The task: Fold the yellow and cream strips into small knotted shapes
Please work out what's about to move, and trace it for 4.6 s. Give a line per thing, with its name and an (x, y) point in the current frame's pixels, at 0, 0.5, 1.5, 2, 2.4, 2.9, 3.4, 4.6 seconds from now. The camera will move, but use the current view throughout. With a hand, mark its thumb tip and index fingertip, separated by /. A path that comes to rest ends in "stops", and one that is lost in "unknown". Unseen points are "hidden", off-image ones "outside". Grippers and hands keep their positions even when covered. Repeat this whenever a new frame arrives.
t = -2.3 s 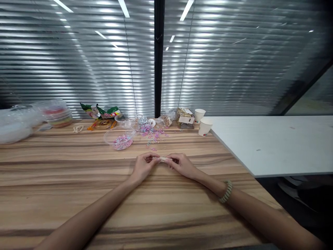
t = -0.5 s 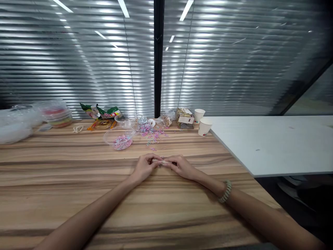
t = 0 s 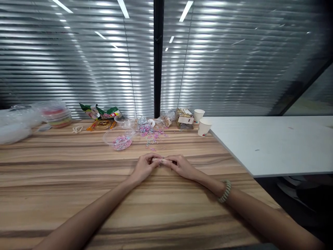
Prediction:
right hand: (165, 162)/(161, 165) (166, 162)/(165, 168) (167, 159)/(168, 167) (166, 160)/(162, 162) stops

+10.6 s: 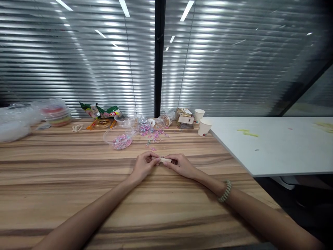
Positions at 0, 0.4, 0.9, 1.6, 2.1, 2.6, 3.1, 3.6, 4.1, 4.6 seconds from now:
folded cream strip: (165, 160) (165, 160) (165, 159) (163, 159) (162, 160) (165, 154) (167, 151) (169, 148) (168, 150) (168, 152)
small pale beaded loop: hidden hidden hidden hidden hidden hidden hidden (153, 151) (153, 153) (161, 160)
left hand: (161, 159)/(160, 160) (161, 159)/(160, 160) (163, 160)/(163, 158) (161, 158)/(161, 159) (163, 162)/(162, 160) (149, 152)/(152, 149) (150, 155)/(151, 146) (154, 154)/(152, 152) (153, 154)/(153, 153) (162, 159)/(163, 157)
right hand: (165, 163)/(161, 162) (165, 163)/(161, 162) (166, 161)/(163, 166) (166, 160)/(166, 167) (164, 168)/(158, 162) (167, 159)/(163, 160) (168, 155)/(164, 158) (170, 154)/(166, 144) (168, 157)/(161, 153) (164, 163)/(160, 157)

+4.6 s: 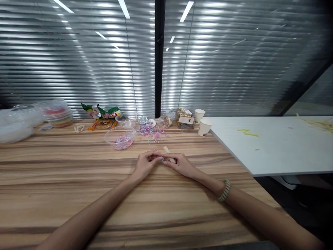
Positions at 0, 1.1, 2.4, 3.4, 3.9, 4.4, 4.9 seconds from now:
folded cream strip: (169, 152) (170, 152) (169, 153) (167, 152) (162, 156) (161, 160) (163, 161)
small pale beaded loop: (162, 160) (163, 159) (165, 162) (161, 160) (158, 154) (159, 160) (162, 162)
left hand: (162, 159)/(163, 157) (159, 156)/(161, 153) (167, 165)/(167, 167) (161, 157)/(164, 155) (159, 156)/(158, 150) (160, 159)/(160, 158) (162, 161)/(161, 161)
right hand: (165, 163)/(160, 157) (166, 159)/(165, 160) (167, 163)/(165, 164) (167, 160)/(166, 166) (169, 167)/(161, 168) stops

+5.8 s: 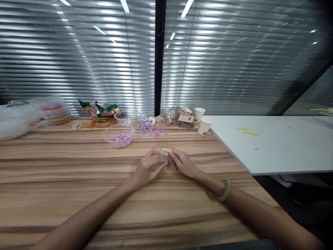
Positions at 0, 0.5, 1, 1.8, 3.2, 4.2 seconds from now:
folded cream strip: (167, 151) (166, 153) (163, 158) (163, 159) (166, 155) (163, 157)
small pale beaded loop: (166, 158) (165, 159) (161, 161) (163, 161) hidden hidden
left hand: (166, 165)/(170, 164) (163, 157)/(163, 161) (160, 156)/(160, 158) (163, 157)/(162, 161) (160, 162)/(166, 158) (163, 162)/(161, 151)
right hand: (170, 153)/(172, 162) (170, 156)/(171, 163) (168, 160)/(167, 164) (170, 162)/(165, 159) (168, 158)/(168, 161) (167, 160)/(166, 163)

